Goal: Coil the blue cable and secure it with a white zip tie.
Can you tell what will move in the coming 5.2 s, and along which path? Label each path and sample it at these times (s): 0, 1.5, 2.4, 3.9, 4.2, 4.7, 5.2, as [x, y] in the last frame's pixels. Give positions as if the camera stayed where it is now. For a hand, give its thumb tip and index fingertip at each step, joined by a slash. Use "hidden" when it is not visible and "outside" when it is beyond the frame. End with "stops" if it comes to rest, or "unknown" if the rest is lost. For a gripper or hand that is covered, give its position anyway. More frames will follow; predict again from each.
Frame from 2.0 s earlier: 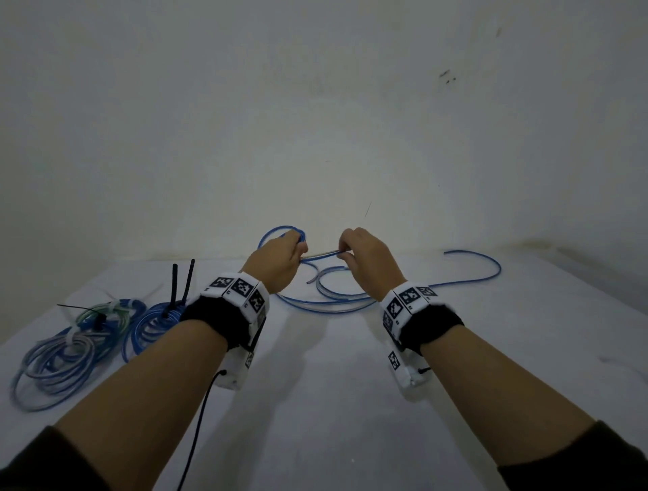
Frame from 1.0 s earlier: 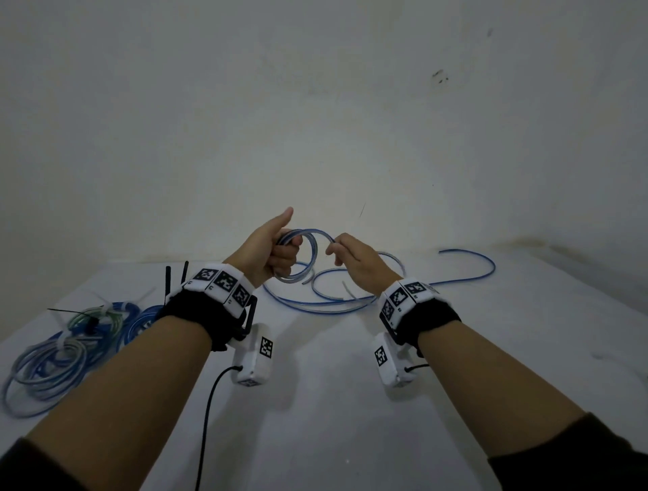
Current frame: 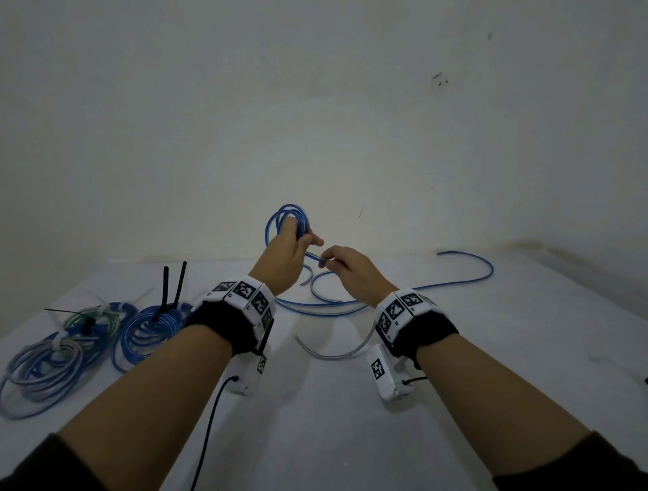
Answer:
blue cable: [289, 225] [306, 251] [306, 249] [498, 287] [575, 313] [583, 332] [556, 324]
white zip tie: [611, 363] [611, 363] [611, 363] hidden hidden hidden [633, 347]
left hand: [307, 233]/[308, 237] [288, 228]/[297, 240] [311, 223]/[316, 237] [493, 247]/[490, 252] [578, 268]/[579, 278] [581, 289]/[581, 300] [553, 283]/[552, 295]
right hand: [328, 261]/[320, 266] [350, 263]/[351, 270] [321, 282]/[319, 287] [520, 253]/[518, 253] [604, 275]/[603, 276] outside [626, 350]/[624, 351]

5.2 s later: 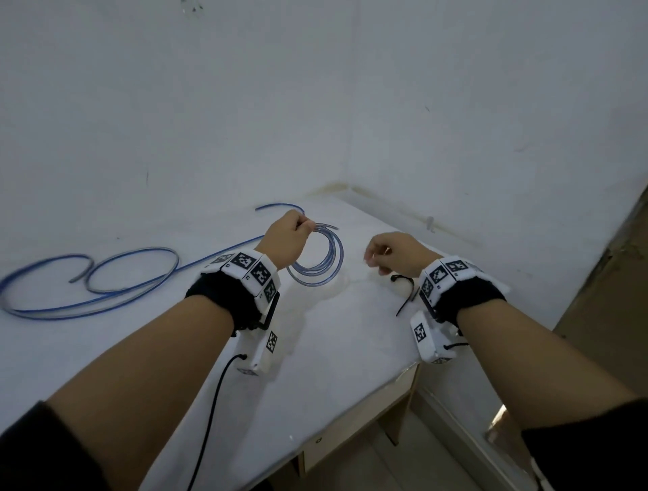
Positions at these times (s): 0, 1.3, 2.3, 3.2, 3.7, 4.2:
blue cable: [316, 255] [60, 258] [37, 252] [27, 259] [29, 260] [37, 265]
white zip tie: [373, 257] [58, 209] [50, 230] [38, 236] [43, 237] [56, 244]
left hand: [309, 219]/[309, 230] [49, 219]/[61, 219] [41, 226]/[40, 211] [33, 230]/[31, 217] [37, 234]/[41, 226] [46, 238]/[56, 230]
right hand: [371, 261]/[368, 263] [85, 204]/[82, 209] [69, 215]/[67, 212] [54, 223]/[55, 231] [57, 224]/[60, 230] [68, 226]/[63, 227]

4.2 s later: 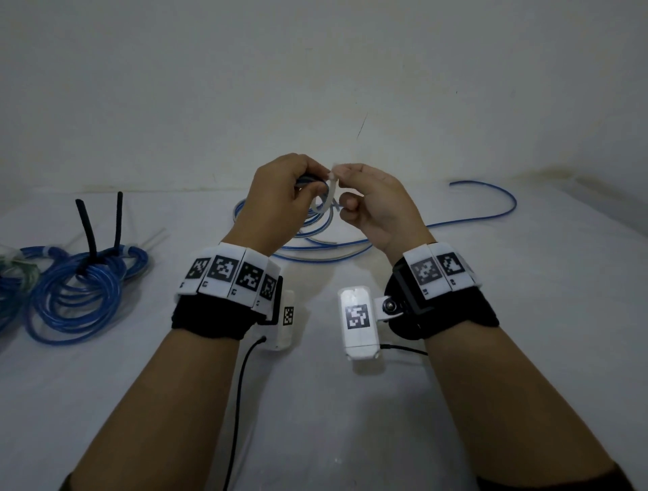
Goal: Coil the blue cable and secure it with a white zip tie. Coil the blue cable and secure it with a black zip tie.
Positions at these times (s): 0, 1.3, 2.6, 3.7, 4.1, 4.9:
blue cable: [313, 210] [326, 236] [63, 312] [38, 312] stops
blue cable: [309, 241] [309, 241] [309, 241] [284, 232] [313, 211] [314, 188]
white zip tie: [330, 190] [338, 190] [86, 259] [55, 280] stops
left hand: [317, 181]/[326, 174] [328, 197]/[332, 194] [50, 270]/[45, 259] [255, 189]/[257, 187] [273, 218]/[282, 211] [278, 174]/[286, 179]
right hand: [336, 172]/[336, 173] [330, 175]/[335, 182] [89, 284]/[86, 275] [321, 267]/[316, 252] [348, 219]/[343, 216] [330, 174]/[317, 138]

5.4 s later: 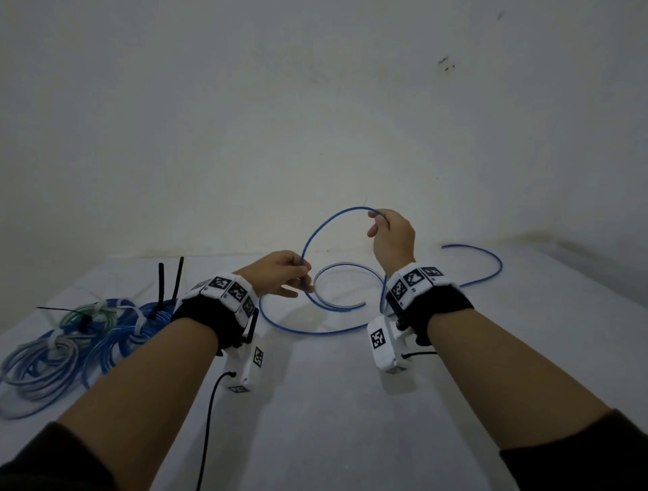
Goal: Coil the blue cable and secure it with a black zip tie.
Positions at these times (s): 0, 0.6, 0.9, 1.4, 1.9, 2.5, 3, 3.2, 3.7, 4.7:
blue cable: [339, 228] [333, 227] [320, 258] [317, 276] [342, 248] [307, 241] [307, 256] [303, 240] [299, 223] [333, 239]
left hand: [307, 268]/[310, 270] [297, 220]/[311, 204] [301, 222]/[315, 211] [308, 256]/[315, 265] [314, 241]/[308, 267] [281, 208]/[285, 235] [288, 221]/[287, 245] [279, 210]/[279, 232] [261, 196]/[268, 217] [318, 257]/[305, 283]
right hand: [384, 216]/[369, 215] [372, 253]/[360, 244] [352, 267]/[344, 264] [330, 277]/[326, 270] [356, 260]/[353, 245] [340, 258]/[345, 252] [373, 251]/[365, 252] [365, 250]/[361, 253] [350, 261]/[348, 264] [316, 256]/[319, 258]

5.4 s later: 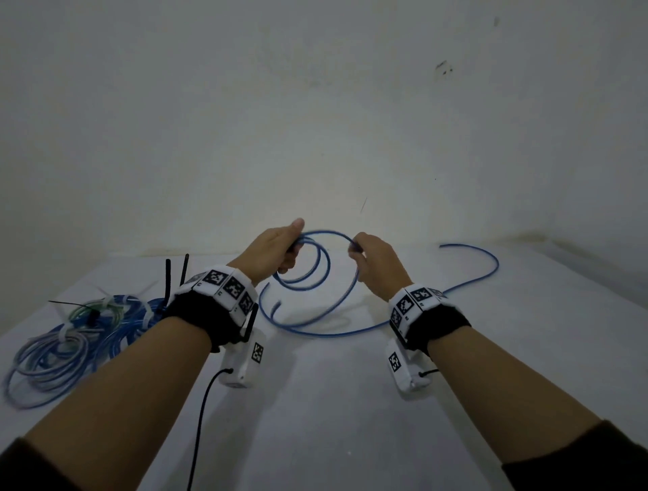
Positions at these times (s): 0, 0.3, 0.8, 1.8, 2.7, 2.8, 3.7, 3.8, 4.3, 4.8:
blue cable: [310, 262] [304, 235] [291, 210] [309, 257] [312, 251] [312, 254] [347, 276] [361, 276] [469, 273] [571, 317]
left hand: [302, 216]/[296, 247] [277, 206]/[286, 223] [304, 215]/[303, 218] [297, 222]/[300, 242] [315, 236]/[316, 243] [315, 240]/[314, 248] [343, 237]/[338, 247] [352, 243]/[357, 249] [463, 248]/[462, 247] [571, 286]/[568, 286]
right hand: [352, 252]/[353, 255] [381, 251]/[380, 255] [338, 268]/[329, 262] [351, 261]/[349, 257] [314, 278]/[317, 276] [324, 266]/[326, 260] [355, 249]/[348, 242] [370, 247]/[363, 244] [485, 249]/[484, 249] outside/[631, 354]

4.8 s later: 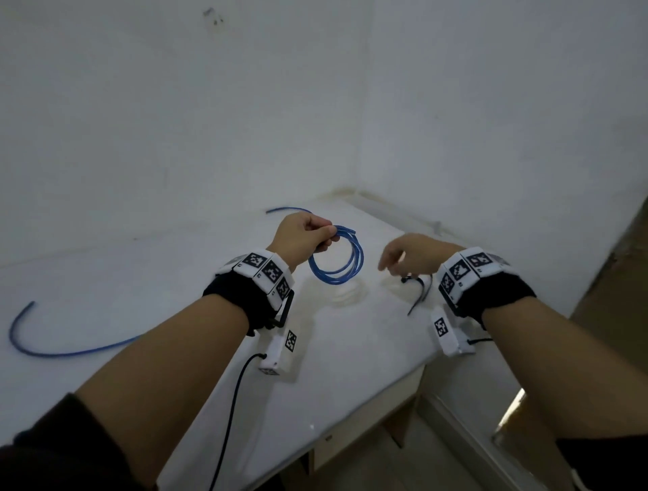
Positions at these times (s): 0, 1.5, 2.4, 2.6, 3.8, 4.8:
blue cable: [336, 255] [164, 249] [80, 246] [85, 248] [111, 260] [113, 277]
black zip tie: [418, 290] [183, 207] [88, 222] [92, 226] [124, 240] [127, 213]
left hand: [332, 228]/[331, 229] [152, 218]/[144, 218] [78, 221]/[65, 207] [82, 225]/[78, 213] [112, 236]/[116, 226] [104, 244]/[113, 240]
right hand: [394, 271]/[382, 272] [183, 203]/[180, 203] [92, 213]/[92, 220] [100, 220]/[103, 227] [126, 225]/[124, 224] [116, 219]/[118, 228]

